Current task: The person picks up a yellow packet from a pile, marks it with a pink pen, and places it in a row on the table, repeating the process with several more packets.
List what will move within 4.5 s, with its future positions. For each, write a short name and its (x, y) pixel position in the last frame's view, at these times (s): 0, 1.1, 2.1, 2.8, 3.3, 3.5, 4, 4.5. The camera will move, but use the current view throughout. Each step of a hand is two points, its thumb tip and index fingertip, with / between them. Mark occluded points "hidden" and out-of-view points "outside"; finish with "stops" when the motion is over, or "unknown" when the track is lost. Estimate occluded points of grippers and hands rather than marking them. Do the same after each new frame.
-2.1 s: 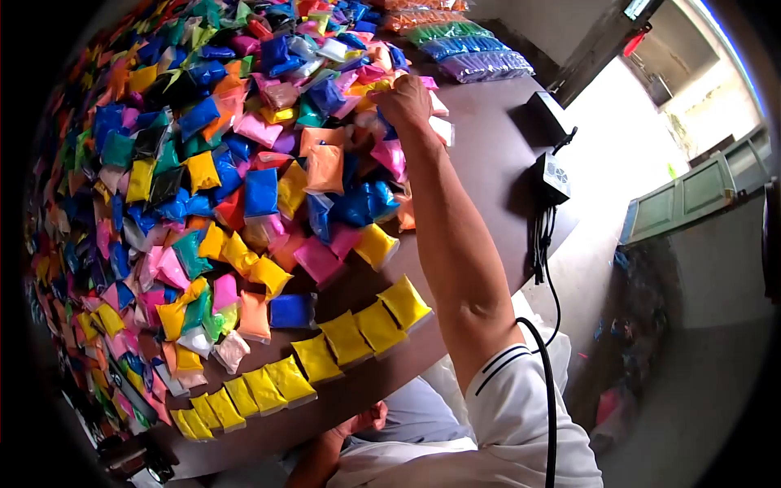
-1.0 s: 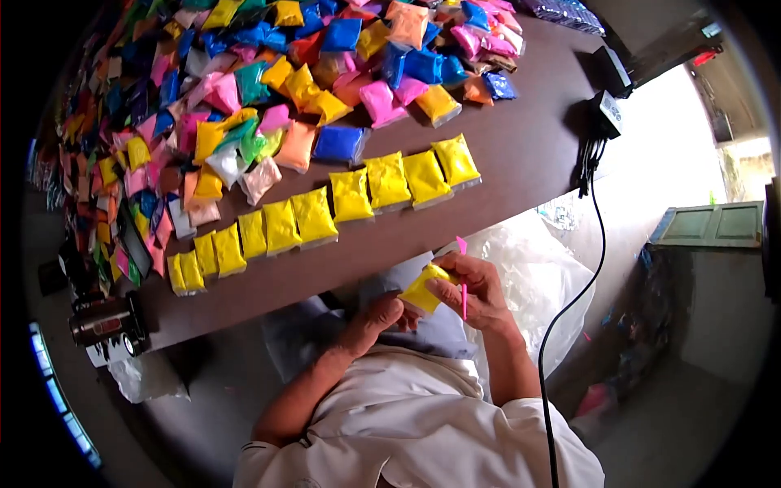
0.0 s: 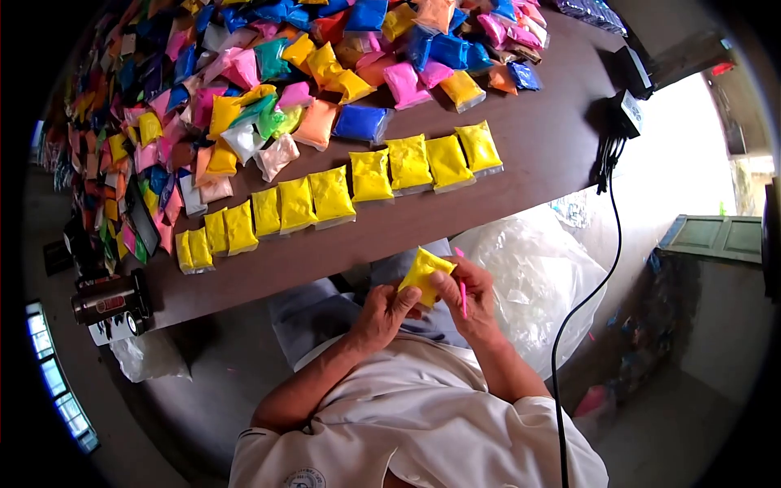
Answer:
yellow packet: (426, 276) (423, 270) (418, 285) (426, 283) (414, 273) (412, 275) (388, 261) (388, 256)
pink pen: (463, 287) (449, 281) (452, 306) (452, 297) (440, 293) (441, 294) (468, 290) (437, 275)
left hand: (416, 288)/(426, 293) (425, 301)/(410, 300) (416, 301)/(419, 305) (420, 302)/(421, 308) (407, 298)/(410, 298) (402, 294)/(410, 306) (379, 276)/(393, 295) (380, 271)/(394, 286)
right hand: (433, 274)/(431, 279) (408, 279)/(440, 281) (428, 291)/(425, 290) (428, 281)/(424, 286) (417, 286)/(409, 282) (417, 286)/(409, 282) (460, 269)/(447, 247) (414, 262)/(412, 255)

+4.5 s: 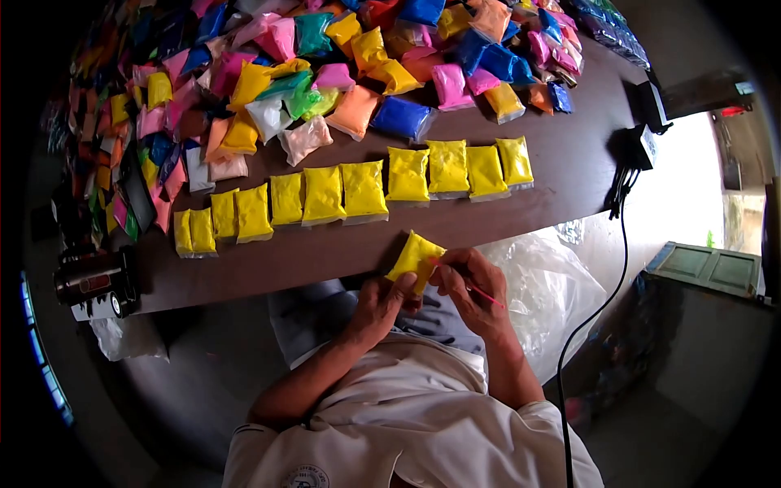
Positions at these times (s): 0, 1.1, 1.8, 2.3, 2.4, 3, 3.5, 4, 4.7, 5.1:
yellow packet: (416, 260) (417, 258) (415, 262) (414, 263) (411, 265) (410, 264) (412, 258) (385, 257) stops
pink pen: (469, 284) (462, 282) (464, 277) (469, 254) (462, 280) (465, 274) (469, 288) (421, 273) (418, 265) (424, 264)
left hand: (409, 275)/(417, 291) (412, 271)/(419, 295) (410, 279)/(413, 298) (407, 276)/(409, 299) (406, 280)/(409, 304) (405, 278)/(411, 300) (380, 258)/(393, 297) (375, 270)/(403, 281) (367, 264)/(409, 274) (370, 266)/(401, 280)
right hand: (447, 270)/(445, 262) (436, 261)/(447, 263) (439, 261)/(449, 264) (447, 240)/(459, 245) (434, 259)/(447, 263) (437, 262)/(444, 263) (442, 284)/(444, 277) (390, 268)/(396, 259) (394, 255)/(402, 253) (400, 250)/(405, 247)

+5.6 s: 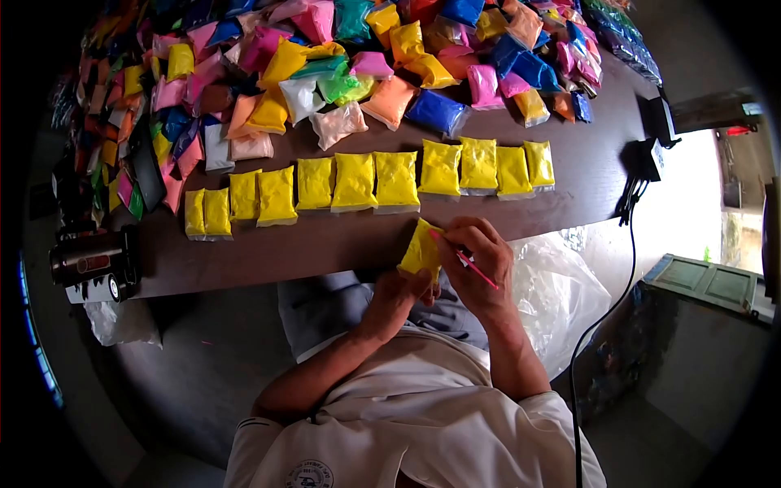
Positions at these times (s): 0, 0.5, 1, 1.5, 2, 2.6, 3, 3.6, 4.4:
yellow packet: (422, 249) (422, 246) (423, 250) (422, 252) (431, 250) (437, 248) (435, 250) (436, 253) (519, 239)
pink pen: (466, 261) (461, 281) (465, 289) (457, 294) (484, 263) (489, 274) (537, 259) (618, 169) (625, 173)
left hand: (418, 268)/(432, 289) (428, 270)/(436, 292) (426, 274)/(428, 300) (426, 275)/(427, 305) (426, 269)/(425, 297) (429, 267)/(429, 297) (426, 269)/(423, 299) (427, 272)/(423, 304) (465, 287)/(453, 315)
right hand: (442, 240)/(451, 239) (439, 262)/(447, 258) (442, 262)/(450, 265) (434, 272)/(440, 266) (463, 239)/(474, 242) (469, 250)/(481, 252) (511, 224)/(519, 225) (616, 171)/(622, 158) (515, 258)/(511, 240)

